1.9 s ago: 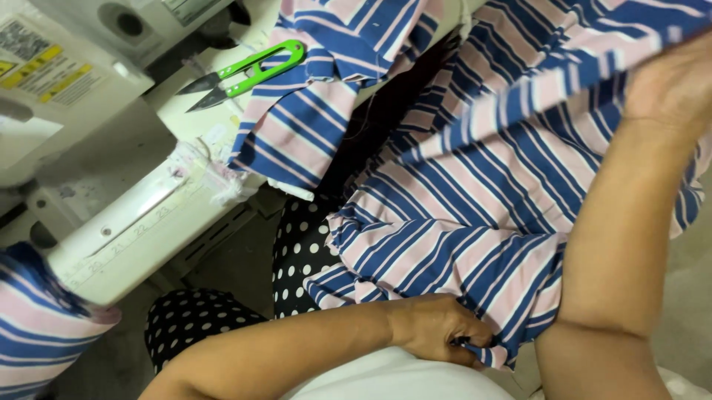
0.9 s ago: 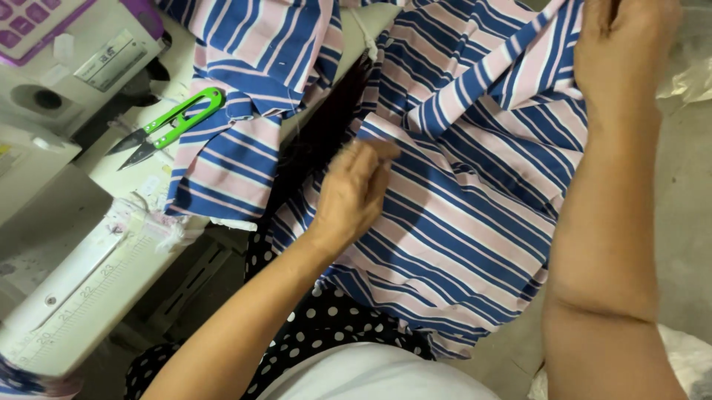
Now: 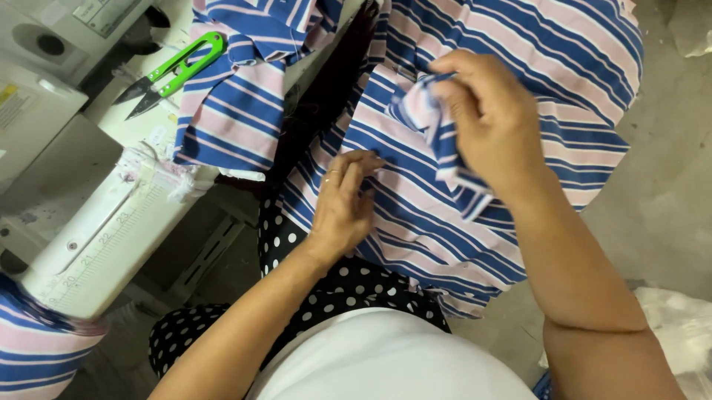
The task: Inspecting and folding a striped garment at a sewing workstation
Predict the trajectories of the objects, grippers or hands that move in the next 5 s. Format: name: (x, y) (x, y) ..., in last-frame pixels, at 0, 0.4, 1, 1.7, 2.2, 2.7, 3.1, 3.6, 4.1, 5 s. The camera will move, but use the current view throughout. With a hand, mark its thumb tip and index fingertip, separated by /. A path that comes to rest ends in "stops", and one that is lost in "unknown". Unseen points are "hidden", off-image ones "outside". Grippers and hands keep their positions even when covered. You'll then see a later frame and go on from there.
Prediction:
pink and blue striped garment: (473, 150) (480, 149) (478, 147) (492, 119) (475, 108) (463, 133) (478, 129) (469, 134) (453, 126) (448, 131)
left hand: (365, 196)/(379, 163) (371, 171)/(360, 174) outside outside outside outside (427, 55)/outside (432, 33)/(425, 7) (354, 70)/(369, 61) (355, 72)/(370, 69)
right hand: (441, 85)/(439, 66) (387, 247)/(407, 218) (620, 77)/(619, 62) outside (645, 16)/(661, 14) (547, 31)/outside outside outside outside outside

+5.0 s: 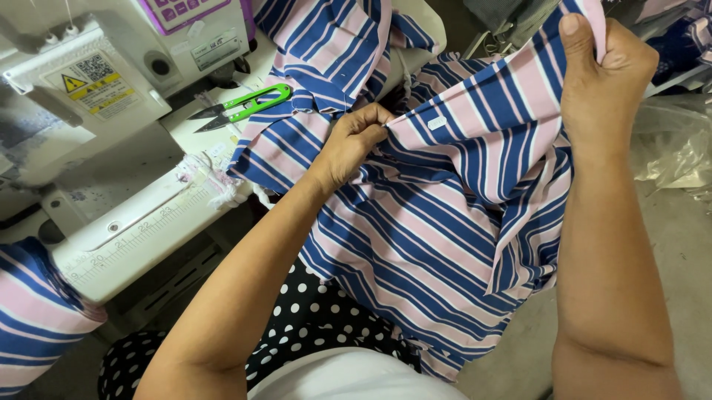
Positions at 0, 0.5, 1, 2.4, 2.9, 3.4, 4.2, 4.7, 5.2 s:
pink and blue striped garment: (451, 189) (478, 209) (474, 206) (472, 210) (480, 217) (468, 220) (444, 227) (436, 227) (446, 225)
left hand: (384, 133)/(396, 132) (453, 177)/(457, 150) (370, 209)/(377, 213) (431, 205)/(415, 168) (374, 190)/(371, 178) (364, 222)/(345, 182) (296, 188)/(298, 196) (281, 206)/(288, 188) (291, 181)/(285, 179)
right hand: (567, 15)/(596, 75) (444, 186)/(473, 157) (549, 250)/(545, 241) (411, 309)/(386, 294) (414, 277)/(419, 251) (486, 283)/(486, 271) (557, 283)/(557, 282) (616, 292)/(609, 287) (595, 283)/(603, 279)

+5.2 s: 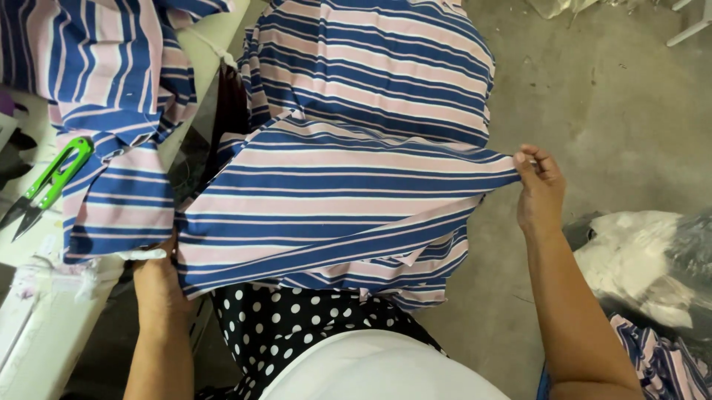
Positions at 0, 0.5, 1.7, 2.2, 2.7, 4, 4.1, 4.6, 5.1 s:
pink and blue striped garment: (350, 178) (354, 176) (359, 148) (345, 159) (372, 157) (361, 157) (362, 157) (357, 164) (354, 165)
left hand: (171, 221)/(170, 220) (176, 227)/(187, 214) (278, 235)/(277, 216) (299, 199)/(309, 187) (327, 103)/(307, 84) (299, 90)/(303, 94) (299, 91)/(303, 95) (313, 126)/(307, 111) (233, 218)/(246, 223)
right hand: (518, 154)/(524, 146) (519, 188)/(508, 159) outside (439, 54)/(432, 48) (414, 232)/(417, 232) (405, 223)/(411, 223) (405, 223)/(412, 224) (414, 215)/(416, 215) (392, 203)/(387, 205)

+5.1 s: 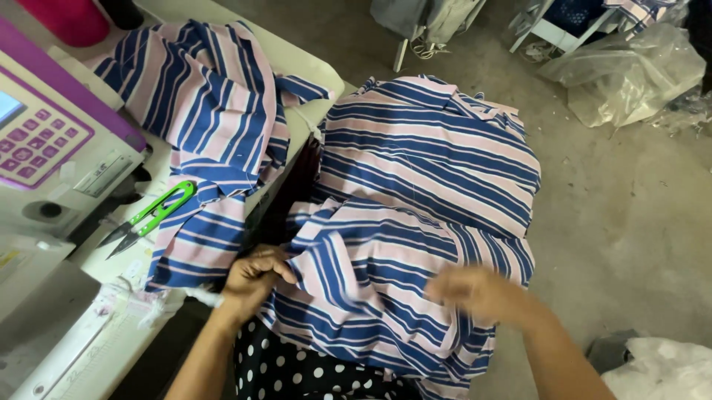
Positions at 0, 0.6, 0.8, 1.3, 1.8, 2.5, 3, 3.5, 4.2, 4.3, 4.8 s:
pink and blue striped garment: (406, 244) (397, 238) (401, 237) (405, 231) (392, 252) (400, 250) (392, 246) (392, 252) (394, 249) stops
left hand: (282, 269)/(294, 276) (272, 298)/(287, 303) (278, 292)/(288, 301) (302, 270)/(320, 262) (336, 208)/(350, 206) (279, 273)/(277, 269) (283, 287)/(293, 285) (288, 319)/(279, 318) (267, 317)/(264, 315) (266, 315)/(263, 313) (259, 317)/(258, 311)
right hand: (440, 290)/(433, 289) (448, 136)/(445, 130) (431, 166)/(430, 133) (461, 121)/(460, 117) (433, 341)/(422, 329) (432, 297)/(444, 284) (445, 332)/(459, 324) (447, 320)/(457, 311) (526, 267)/(526, 256) (519, 267)/(519, 254) (526, 268)/(532, 265)

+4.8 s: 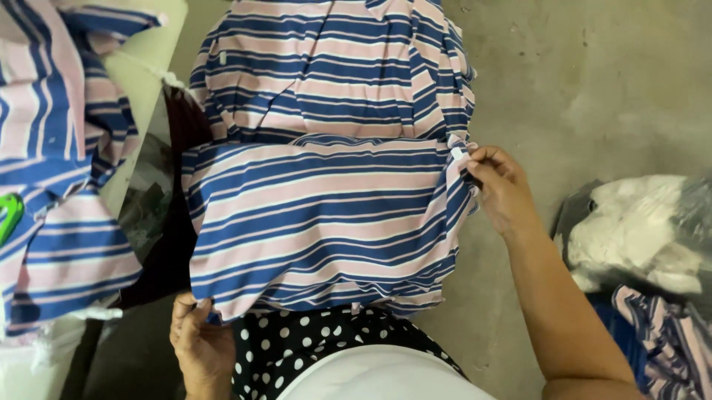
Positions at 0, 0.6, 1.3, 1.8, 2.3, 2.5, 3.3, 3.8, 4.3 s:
pink and blue striped garment: (328, 189) (338, 182) (339, 185) (339, 185) (339, 187) (338, 189) (346, 190) (341, 198) (347, 187)
left hand: (204, 305)/(201, 299) (200, 305)/(198, 295) (200, 306)/(198, 296) (202, 304)/(201, 297) (202, 302)/(201, 297) (204, 302)/(200, 297) (212, 292)/(219, 279) (214, 296)/(217, 277) (134, 226)/(142, 199)
right hand: (468, 165)/(473, 160) (492, 160)/(502, 141) (490, 161)/(499, 141) (490, 165)/(498, 141) (488, 178)/(476, 155) (489, 179)/(473, 163) (497, 162)/(494, 160) (510, 156)/(510, 151) (553, 107)/(562, 105)

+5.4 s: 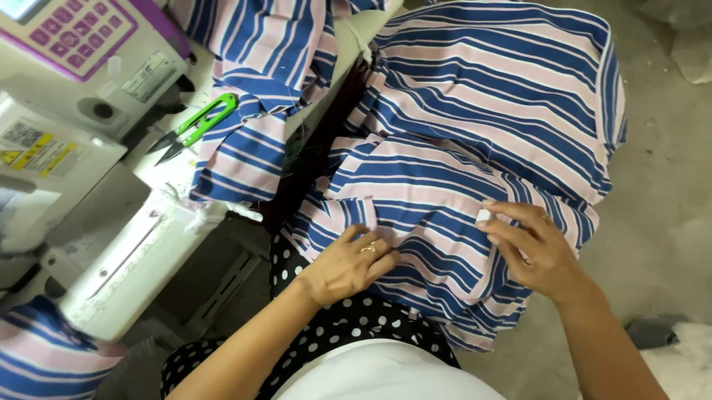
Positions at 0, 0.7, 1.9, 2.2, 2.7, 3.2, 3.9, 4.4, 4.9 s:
pink and blue striped garment: (462, 183) (465, 173) (456, 186) (459, 186) (468, 175) (464, 177) (493, 185) (472, 183) (473, 176)
left hand: (390, 261)/(396, 257) (378, 84)/(392, 89) (384, 253)/(387, 219) (383, 253)/(387, 219) (381, 254)/(384, 221) (382, 248)/(385, 219) (464, 147)/(478, 137) (404, 293)/(425, 284) (338, 198)/(339, 184)
right hand: (492, 237)/(485, 223) (643, 132)/(632, 130) (519, 227)/(535, 215) (492, 241)/(528, 216) (626, 152)/(639, 147) (612, 119)/(630, 107) (646, 327)/(648, 342) (601, 150)/(608, 146) (631, 112)/(629, 108)

